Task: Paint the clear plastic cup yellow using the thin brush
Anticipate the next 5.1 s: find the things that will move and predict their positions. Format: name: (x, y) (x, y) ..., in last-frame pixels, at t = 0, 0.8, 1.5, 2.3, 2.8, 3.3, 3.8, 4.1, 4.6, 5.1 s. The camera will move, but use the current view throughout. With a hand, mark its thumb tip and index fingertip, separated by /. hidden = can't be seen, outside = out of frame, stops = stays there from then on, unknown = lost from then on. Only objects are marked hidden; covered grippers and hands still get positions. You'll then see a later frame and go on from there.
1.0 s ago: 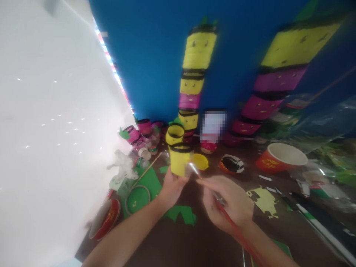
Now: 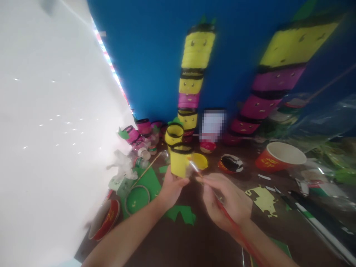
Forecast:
left hand: (189, 179)/(182, 161) (189, 178)/(181, 162) (188, 176)/(181, 161) (189, 176)/(181, 161) (187, 178)/(185, 161) (185, 179)/(184, 163) (183, 179)/(184, 166) (182, 178)/(182, 169) (180, 176)/(181, 170) (178, 173)/(179, 171)
right hand: (207, 183)/(202, 181) (205, 186)/(199, 186) (204, 190)/(199, 192) (204, 192)/(199, 194) (206, 185)/(201, 183) (208, 186)/(202, 183) (211, 186)/(205, 184) (208, 189)/(201, 191) (203, 190)/(197, 190) (203, 190)/(195, 191)

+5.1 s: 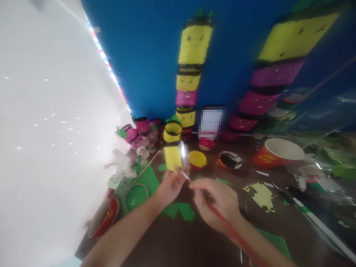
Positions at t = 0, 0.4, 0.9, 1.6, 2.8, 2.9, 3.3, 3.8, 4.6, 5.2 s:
clear plastic cup partly painted yellow with black rim: (177, 157) (176, 157) (175, 156) (176, 157) (179, 160) (179, 160) (179, 160) (178, 158) (174, 156) (195, 173)
thin red-handled paintbrush: (216, 212) (212, 210) (215, 209) (212, 210) (218, 206) (218, 206) (217, 206) (216, 211) (218, 207) (263, 205)
left hand: (176, 171)/(177, 169) (175, 171)/(175, 170) (175, 170)/(175, 168) (176, 171)/(176, 167) (183, 177)/(183, 162) (183, 177)/(182, 162) (183, 177)/(181, 162) (181, 174)/(179, 161) (178, 171)/(176, 160) (198, 199)/(185, 170)
right hand: (200, 187)/(193, 188) (198, 188)/(192, 184) (200, 189)/(193, 187) (196, 187)/(190, 183) (201, 183)/(196, 176) (201, 183)/(196, 176) (200, 182)/(194, 176) (199, 187)/(193, 184) (203, 186)/(197, 182) (242, 164)/(238, 153)

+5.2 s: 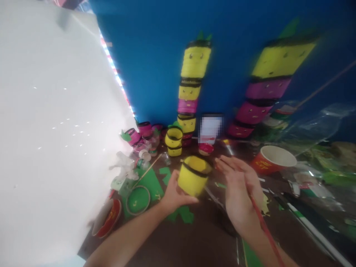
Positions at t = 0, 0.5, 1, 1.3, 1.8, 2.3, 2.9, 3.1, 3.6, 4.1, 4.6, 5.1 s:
clear plastic cup partly painted yellow with black rim: (194, 176) (213, 198) (211, 181) (210, 177) (219, 184) (220, 183) (225, 180) (226, 182) (224, 181) (224, 180) (214, 177) (195, 165)
thin red-handled paintbrush: (254, 205) (315, 218) (311, 215) (290, 236) (288, 240) (297, 242) (296, 238) (295, 238) (291, 235) (288, 232) (286, 231) (252, 230)
left hand: (197, 200)/(185, 173) (187, 192)/(190, 174) (210, 211)/(193, 177) (218, 210)/(201, 176) (225, 222)/(212, 182) (229, 225)/(213, 187) (208, 195)/(196, 176) (199, 178)/(199, 176) (204, 178)/(211, 182) (221, 201)/(217, 188) (210, 190)/(208, 186) (196, 178)/(193, 180)
right hand: (236, 169)/(233, 158) (307, 195)/(289, 172) (305, 204)/(280, 177) (249, 198)/(251, 173) (239, 189)/(236, 173) (237, 182)/(225, 175) (243, 177)/(224, 173) (234, 181)/(224, 173) (234, 182)/(225, 175) (239, 176)/(227, 172) (239, 177)/(226, 173) (236, 210)/(232, 202)

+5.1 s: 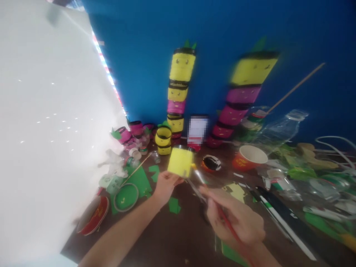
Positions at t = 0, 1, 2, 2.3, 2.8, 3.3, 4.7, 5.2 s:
thin red-handled paintbrush: (222, 214) (223, 219) (222, 215) (221, 214) (220, 221) (219, 215) (222, 218) (220, 218)
right hand: (212, 199)/(208, 191) (209, 200)/(204, 198) (210, 196)/(207, 191) (206, 196)/(202, 191) (208, 198)/(204, 197) (208, 196)/(200, 191) (207, 199)/(200, 197) (207, 198)/(199, 195)

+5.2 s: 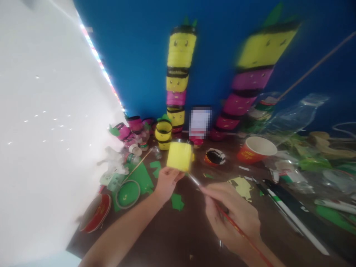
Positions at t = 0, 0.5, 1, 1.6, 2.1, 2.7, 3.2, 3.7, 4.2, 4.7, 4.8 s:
clear plastic cup partly painted yellow with black rim: (180, 156) (181, 160) (184, 164) (184, 164) (182, 160) (180, 160) (182, 161) stops
thin red-handled paintbrush: (227, 217) (231, 210) (231, 209) (228, 217) (230, 227) (220, 227) (223, 225) (223, 222) (221, 229) (228, 220) (229, 215)
left hand: (180, 169)/(176, 172) (185, 174)/(181, 168) (187, 176)/(183, 169) (188, 177)/(184, 166) (185, 175)/(182, 170) (184, 173)/(180, 168) unknown
right hand: (211, 196)/(203, 193) (216, 191)/(212, 184) (217, 190)/(212, 182) (215, 197)/(208, 192) (213, 201)/(206, 200) (209, 205)/(201, 201) (208, 205)/(200, 202) (211, 201)/(204, 197) (210, 206)/(203, 206) (214, 199)/(207, 196) (215, 194)/(208, 189)

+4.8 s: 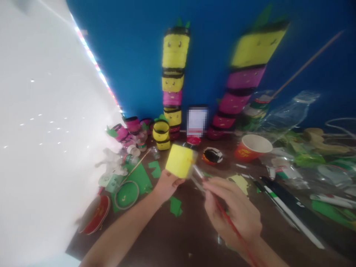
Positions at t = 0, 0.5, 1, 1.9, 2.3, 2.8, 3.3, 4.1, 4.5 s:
clear plastic cup partly painted yellow with black rim: (181, 162) (181, 160) (182, 162) (185, 163) (186, 164) (186, 163) (184, 161) (172, 156) (169, 155)
thin red-handled paintbrush: (224, 212) (224, 215) (224, 211) (229, 225) (228, 211) (230, 221) (224, 222) (259, 174) (222, 156)
left hand: (184, 174)/(181, 165) (183, 172)/(178, 174) (185, 173)/(182, 170) (186, 174)/(183, 170) (188, 176)/(184, 171) (186, 176)/(183, 171) (185, 172)/(182, 170) (174, 166)/(171, 166) (174, 165)/(171, 166)
right hand: (210, 192)/(203, 187) (210, 193)/(203, 190) (210, 190)/(203, 184) (214, 200)/(207, 201) (213, 189)/(207, 182) (215, 200)/(208, 200) (211, 203)/(203, 205) (208, 156)/(203, 156) (194, 156)/(191, 159)

